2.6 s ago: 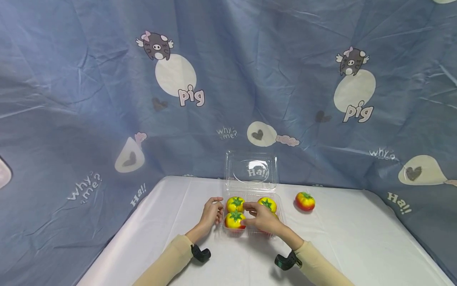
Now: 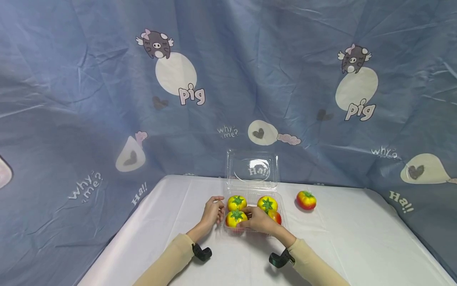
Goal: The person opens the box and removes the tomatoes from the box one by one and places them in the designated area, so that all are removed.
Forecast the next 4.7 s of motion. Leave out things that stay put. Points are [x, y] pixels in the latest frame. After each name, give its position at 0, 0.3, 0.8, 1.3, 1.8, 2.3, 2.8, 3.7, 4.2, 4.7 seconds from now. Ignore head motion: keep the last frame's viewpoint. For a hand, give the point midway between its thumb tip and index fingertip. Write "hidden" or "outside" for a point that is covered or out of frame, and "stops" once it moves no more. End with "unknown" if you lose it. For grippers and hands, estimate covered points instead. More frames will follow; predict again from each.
yellow-red toy tomato: [236, 220] [237, 220] [237, 219] [237, 217] [239, 216] [241, 213] [243, 209] [256, 206] [264, 204] [274, 202]
right hand: [234, 218] [234, 218] [234, 218] [235, 216] [236, 213] [238, 211] [242, 208] [254, 204] [263, 201] [273, 199]

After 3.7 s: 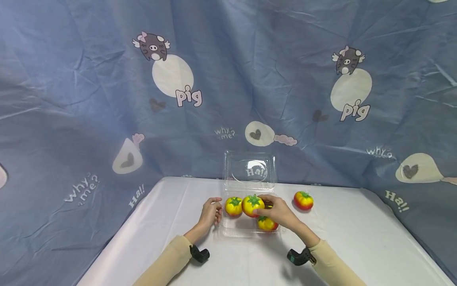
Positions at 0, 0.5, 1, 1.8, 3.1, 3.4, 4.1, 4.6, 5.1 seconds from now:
yellow-red toy tomato: [253, 207] [261, 204] [271, 202] [284, 205] [302, 215] [304, 216] [307, 218] stops
right hand: [251, 204] [260, 202] [270, 200] [283, 203] [300, 214] [303, 215] [306, 217] stops

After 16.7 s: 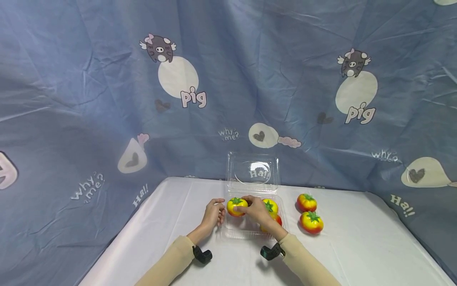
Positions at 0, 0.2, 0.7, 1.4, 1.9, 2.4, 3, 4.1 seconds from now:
yellow-red toy tomato: [238, 207] [238, 207] [242, 208] [250, 212] [261, 214] [273, 218] [287, 226] [311, 243]
right hand: [233, 204] [234, 204] [238, 204] [246, 208] [256, 211] [269, 213] [283, 221] [306, 238]

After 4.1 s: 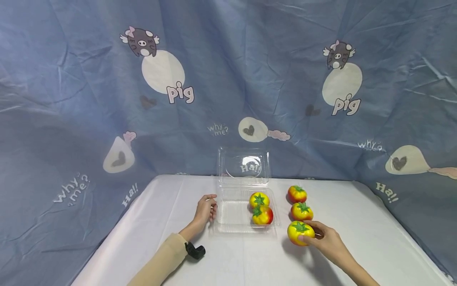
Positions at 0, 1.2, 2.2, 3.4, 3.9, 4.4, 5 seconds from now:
yellow-red toy tomato: [301, 234] [307, 236] stops
right hand: [296, 229] [303, 232] [304, 234] [304, 231] [305, 231] [306, 230] [308, 227]

